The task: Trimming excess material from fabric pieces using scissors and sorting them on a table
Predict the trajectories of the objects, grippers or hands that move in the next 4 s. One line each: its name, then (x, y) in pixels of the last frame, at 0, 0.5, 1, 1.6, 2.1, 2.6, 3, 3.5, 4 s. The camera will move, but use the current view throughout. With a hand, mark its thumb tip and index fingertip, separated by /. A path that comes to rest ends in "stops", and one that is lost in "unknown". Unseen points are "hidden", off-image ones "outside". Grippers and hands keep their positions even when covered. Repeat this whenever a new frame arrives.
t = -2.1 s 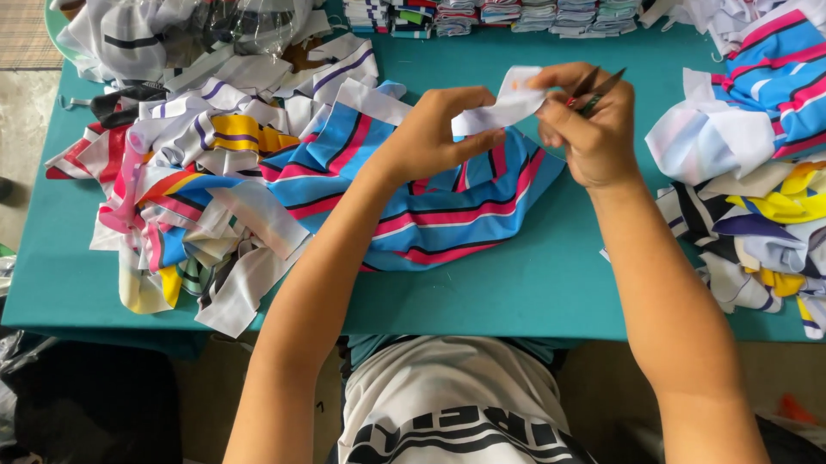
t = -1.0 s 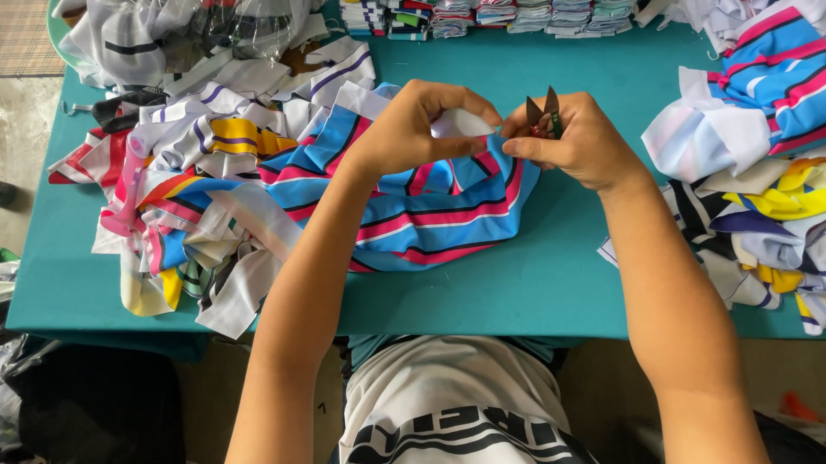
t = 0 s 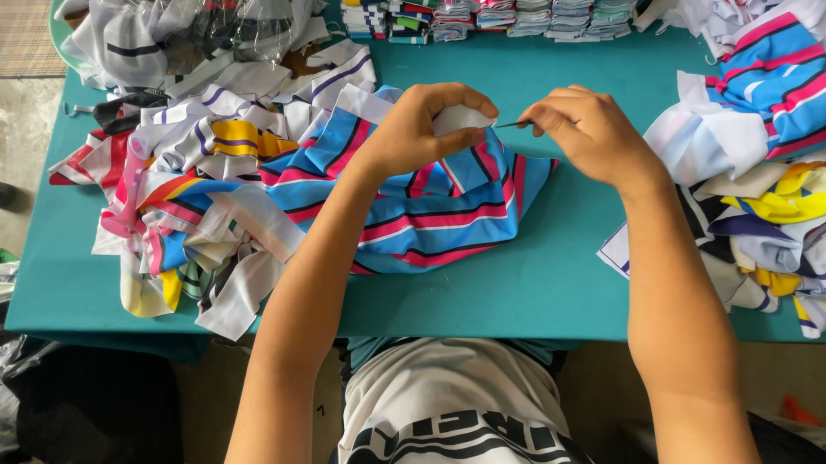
left hand: (483, 136)/(494, 117) (485, 147)/(499, 119) (484, 147)/(499, 116) (483, 151)/(499, 116) (485, 153)/(502, 114) (484, 153)/(506, 113) (486, 154)/(507, 112) (484, 160)/(506, 109) (484, 164)/(513, 113)
right hand: (533, 109)/(518, 126) (507, 119)/(503, 125) (496, 123)/(500, 123) (497, 123)/(502, 125) (489, 126)/(498, 117) (484, 125)/(519, 101) (482, 126)/(519, 102) (483, 127)/(521, 101) (480, 128)/(514, 101)

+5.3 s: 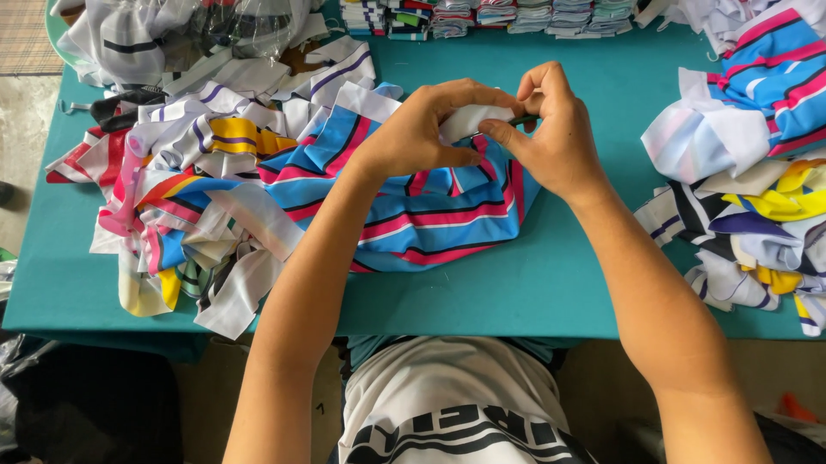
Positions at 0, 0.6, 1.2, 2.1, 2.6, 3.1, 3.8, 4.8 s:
small thread snips: (523, 120) (552, 113) (620, 86) (627, 77) (532, 131) (552, 115) (552, 121) (551, 92)
left hand: (487, 160)/(516, 108) (474, 146)/(511, 106) (471, 161)/(458, 150) (477, 142)/(486, 143) (464, 108)/(472, 79) (477, 140)/(493, 95) (483, 130)/(496, 125) (472, 123)/(490, 103)
right hand: (478, 128)/(520, 101) (498, 134)/(500, 107) (563, 90)/(567, 103) (574, 71)/(583, 58) (481, 148)/(480, 139) (503, 125)/(492, 113) (498, 151)/(506, 142) (546, 100)/(539, 82)

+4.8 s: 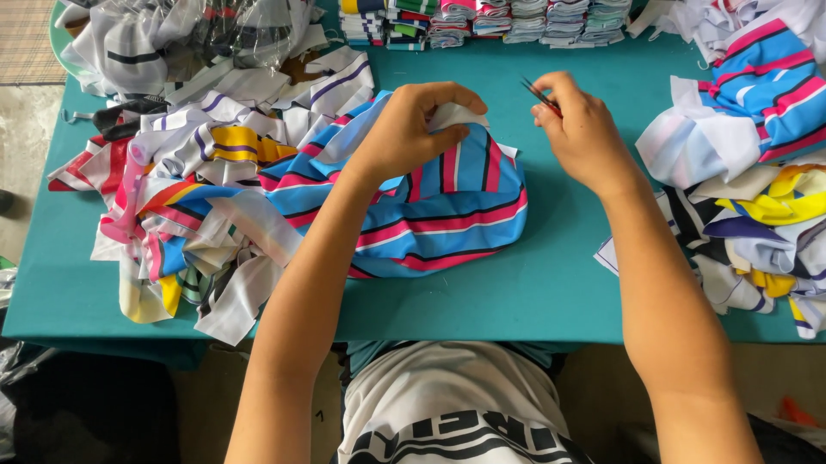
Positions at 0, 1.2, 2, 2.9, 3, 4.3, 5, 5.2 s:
small thread snips: (545, 99) (501, 121) (524, 122) (522, 126) stops
left hand: (467, 130)/(484, 110) (476, 134)/(487, 112) (477, 147)/(496, 116) (477, 150)/(498, 118) stops
right hand: (540, 107)/(533, 90) (502, 112)/(515, 128) (493, 112)/(508, 131) (487, 116)/(503, 138) (488, 115)/(504, 139) (485, 118)/(501, 137) stops

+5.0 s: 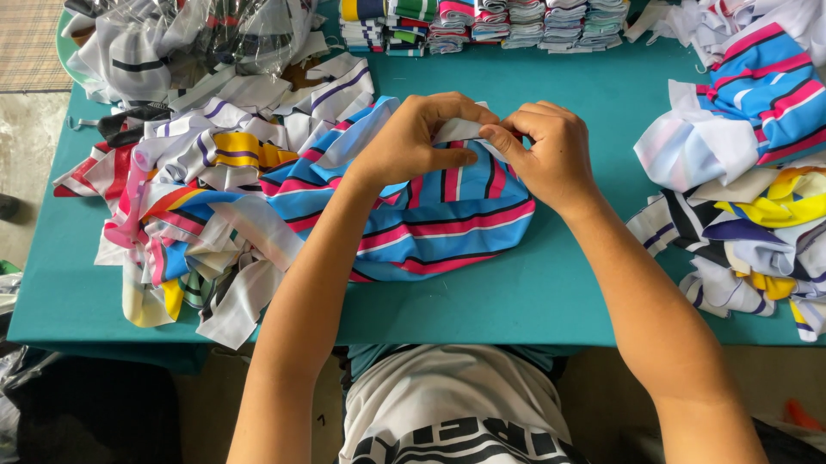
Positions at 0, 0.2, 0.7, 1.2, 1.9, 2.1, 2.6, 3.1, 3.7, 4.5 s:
small thread snips: (519, 134) (518, 135) (517, 136) (515, 137) (517, 135) (518, 135) (512, 137) (510, 140) (517, 137) (628, 72)
left hand: (477, 158)/(498, 123) (478, 159)/(499, 123) (478, 160)/(500, 121) (479, 162)/(502, 122) (479, 162)/(498, 121) (478, 161)/(497, 118) (480, 162)/(502, 119) (483, 165)/(504, 122) (474, 157)/(491, 115) (439, 135)/(405, 143)
right hand: (482, 125)/(498, 144) (480, 126)/(501, 145) (479, 127)/(502, 148) (476, 126)/(510, 156) (479, 129)/(502, 147) (479, 127)/(502, 145) (476, 130)/(505, 153) (472, 131)/(502, 155) (487, 129)/(494, 149) (572, 89)/(574, 96)

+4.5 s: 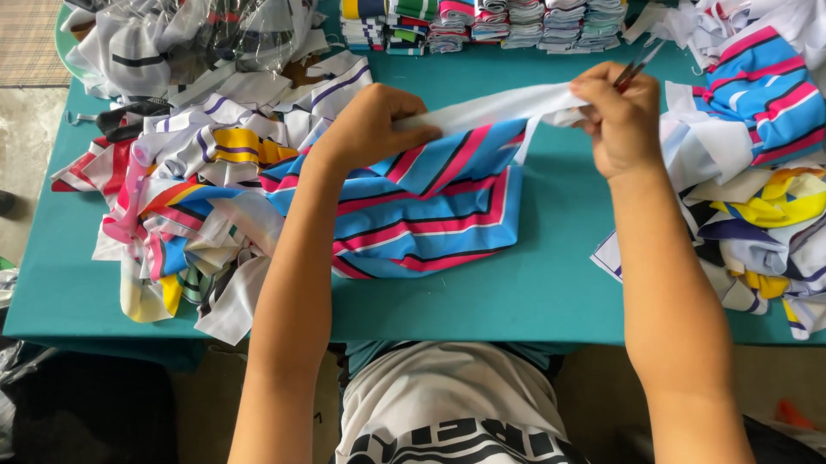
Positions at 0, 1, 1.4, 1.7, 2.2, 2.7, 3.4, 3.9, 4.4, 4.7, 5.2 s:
small thread snips: (630, 73) (542, 140) (526, 142) (542, 139) (521, 142) (530, 142) (508, 125) (514, 127) stops
left hand: (442, 134)/(408, 142) (416, 73)/(420, 97) (480, 146)/(480, 114) (501, 167)/(484, 163) (470, 121)/(494, 116) (477, 142)/(485, 122) (469, 141)/(485, 115) (479, 156)/(499, 126) (475, 162)/(502, 129) stops
right hand: (574, 89)/(576, 96) (500, 169)/(498, 170) (487, 166)/(509, 179) (503, 163)/(506, 166) (488, 156)/(490, 139) (491, 169)/(509, 155) (511, 120)/(508, 125) (494, 131)/(503, 130) (492, 136)/(503, 137) stops

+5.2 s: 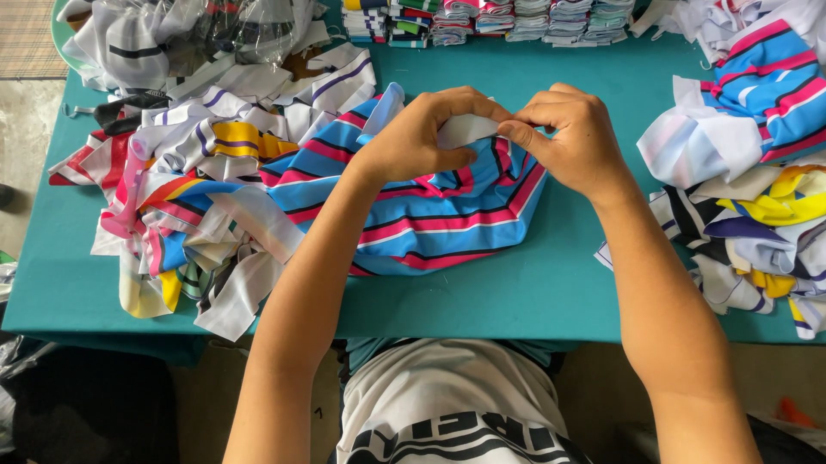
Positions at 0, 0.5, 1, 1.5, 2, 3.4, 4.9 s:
small thread snips: (521, 122) (521, 124) (520, 124) (518, 127) (516, 127) (515, 127) (590, 92)
left hand: (474, 160)/(509, 121) (475, 158)/(509, 120) (476, 158)/(512, 119) (478, 160)/(513, 120) (477, 159)/(514, 117) (476, 160)/(513, 116) (488, 139)/(493, 102)
right hand: (497, 130)/(507, 133) (497, 128)/(507, 132) (493, 129)/(507, 132) (489, 132)/(503, 135) (486, 133)/(507, 142) (481, 136)/(510, 148) (537, 111)/(545, 114)

